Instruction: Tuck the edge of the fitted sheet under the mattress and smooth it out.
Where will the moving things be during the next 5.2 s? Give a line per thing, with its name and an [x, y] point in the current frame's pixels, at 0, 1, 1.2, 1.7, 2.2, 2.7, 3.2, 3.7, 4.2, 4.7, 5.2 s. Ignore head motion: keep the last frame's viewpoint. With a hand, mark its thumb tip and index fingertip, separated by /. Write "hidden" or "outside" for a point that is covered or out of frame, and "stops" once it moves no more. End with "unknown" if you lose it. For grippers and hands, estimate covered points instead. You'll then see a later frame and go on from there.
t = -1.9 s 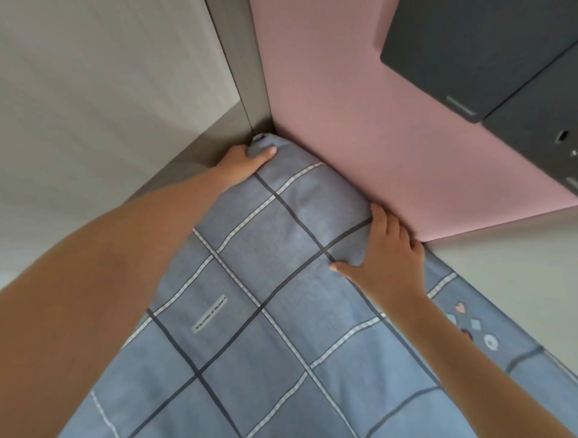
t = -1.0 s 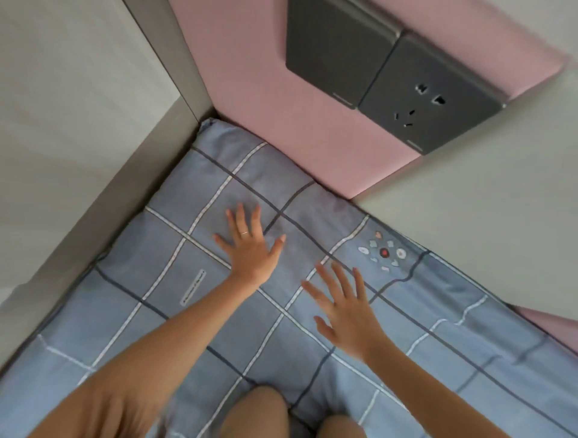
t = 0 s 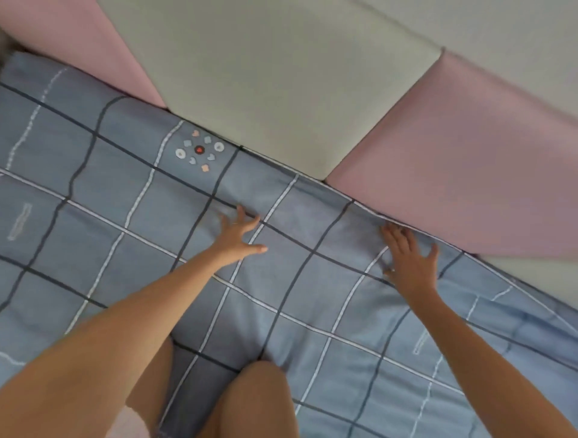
blue checked fitted sheet: [280, 289] [276, 284] [275, 280] [269, 273] [276, 272] [287, 276] [282, 281] [268, 285] [273, 288] [271, 301] [266, 305]
purple plaid thin mattress: hidden [420, 258] [431, 258] [448, 264] [464, 267] [487, 272] [466, 262] [466, 284] [461, 266] [475, 268] [469, 267]
left hand: [265, 247]/[256, 214] [289, 218]/[298, 196] [278, 198]/[289, 194] [307, 183]/[278, 191] [299, 205]/[299, 205] [314, 210]/[311, 217] [308, 211]/[303, 217] [317, 239]/[313, 232] [312, 275]/[314, 241] [293, 279]/[309, 263] [288, 280]/[308, 266]
right hand: [386, 290]/[390, 233] [361, 284]/[360, 258] [351, 257]/[363, 249] [363, 237]/[354, 242] [358, 252]/[361, 262] [349, 236]/[349, 252] [354, 230]/[357, 237] [357, 257]/[354, 270] [355, 244]/[361, 257] [329, 241]/[330, 249] [322, 236]/[312, 219]

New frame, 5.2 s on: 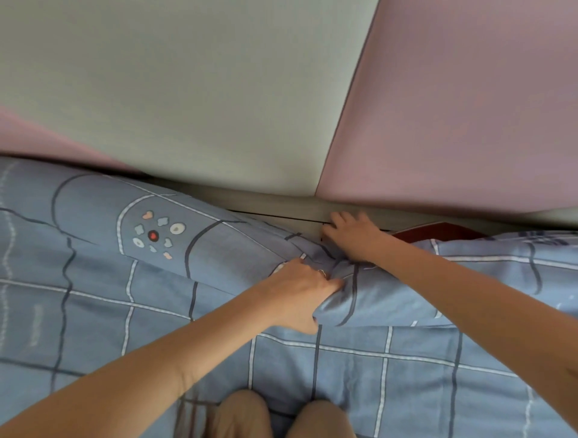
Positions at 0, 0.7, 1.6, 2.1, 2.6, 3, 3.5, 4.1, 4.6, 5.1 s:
blue checked fitted sheet: [298, 343] [263, 317] [267, 304] [147, 309] [116, 296] [116, 298] [457, 325] stops
left hand: [310, 315]/[330, 290] [234, 258]/[223, 239] [170, 217]/[135, 187] [76, 279]/[14, 321] [62, 278]/[11, 315] [70, 276]/[11, 315] [55, 282]/[18, 316] [368, 290]/[320, 268] outside/[496, 251] outside/[488, 251]
right hand: [339, 243]/[322, 227] [280, 248]/[286, 266] [297, 258]/[292, 193] [173, 216]/[153, 182] [26, 209]/[57, 175] [23, 193]/[34, 162] [233, 233]/[231, 207] [463, 310]/[454, 263] outside outside

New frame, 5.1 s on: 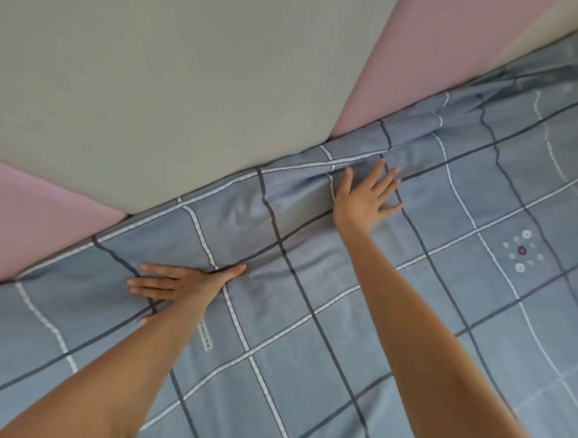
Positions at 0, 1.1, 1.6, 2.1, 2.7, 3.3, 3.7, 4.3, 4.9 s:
blue checked fitted sheet: [316, 289] [278, 311] [264, 314] [263, 305] [253, 307] [262, 322] [266, 336] [264, 333] [263, 326]
purple plaid thin mattress: hidden [266, 181] [267, 174] [183, 215] [246, 190] [344, 151] [348, 147] [354, 140] [361, 144]
left hand: [250, 257]/[144, 268] [161, 310]/[113, 287] [121, 237]/[127, 233] [157, 261]/[146, 231] [135, 227]/[119, 243] [191, 252]/[190, 258] [174, 301]/[183, 295] [180, 304]/[189, 287] [180, 274]/[183, 286]
right hand: [350, 168]/[385, 163] [248, 237]/[233, 226] [221, 221]/[223, 209] [243, 233]/[229, 210] [213, 195]/[216, 192] [223, 235]/[237, 244] [195, 271]/[221, 277] [198, 197]/[222, 235] [193, 206]/[202, 216]

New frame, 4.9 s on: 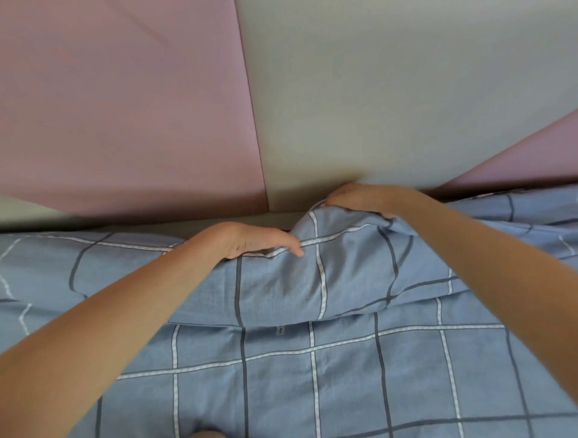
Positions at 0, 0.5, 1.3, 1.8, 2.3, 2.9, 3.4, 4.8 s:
blue checked fitted sheet: [298, 330] [290, 332] [293, 337] [281, 333] [269, 329] [247, 341] [242, 337] [533, 303]
left hand: [300, 256]/[297, 265] [294, 244]/[297, 227] [318, 312]/[321, 275] unknown
right hand: [323, 205]/[322, 216] [349, 253]/[354, 259] [324, 224]/[322, 219] unknown

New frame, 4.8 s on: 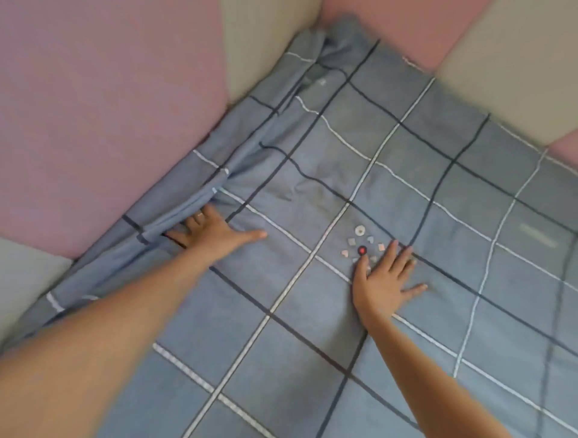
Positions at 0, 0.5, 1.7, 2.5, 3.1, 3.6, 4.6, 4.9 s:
blue checked fitted sheet: [343, 262] [343, 262] [343, 262] [285, 222] [268, 262] [258, 270] [247, 285] [247, 288]
left hand: [271, 236]/[198, 194] [278, 221]/[232, 161] [282, 208]/[227, 172] [158, 226]/[121, 200] [205, 253]/[171, 238] [190, 215]/[147, 214] [161, 222]/[136, 227] [146, 241]/[137, 239]
right hand: [369, 260]/[395, 246] [368, 155]/[371, 130] [371, 155]/[371, 133] [255, 139]/[222, 100] [228, 125]/[238, 105] [207, 227]/[178, 186] [249, 226]/[224, 198] [221, 225]/[212, 220]

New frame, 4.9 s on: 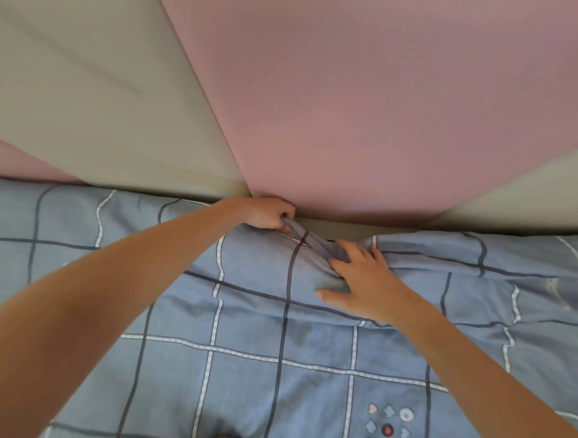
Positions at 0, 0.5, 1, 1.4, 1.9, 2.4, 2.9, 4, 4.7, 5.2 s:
blue checked fitted sheet: [289, 325] [286, 359] [284, 352] [286, 350] [304, 361] [286, 341] [282, 318] [454, 356] [493, 359] [501, 357]
left hand: [285, 232]/[282, 227] [293, 293]/[290, 299] [296, 277]/[300, 255] [319, 251]/[289, 261] [282, 335]/[301, 300] [284, 293]/[288, 253] [302, 252]/[282, 214] [463, 332]/[390, 254] [482, 324]/[384, 258] [464, 322]/[382, 258]
right hand: [317, 294]/[325, 271] [329, 295]/[331, 290] [344, 272]/[337, 272] [350, 264]/[355, 268] [357, 247]/[350, 246] [323, 267]/[340, 281] [318, 235]/[337, 225] outside/[519, 347] outside outside

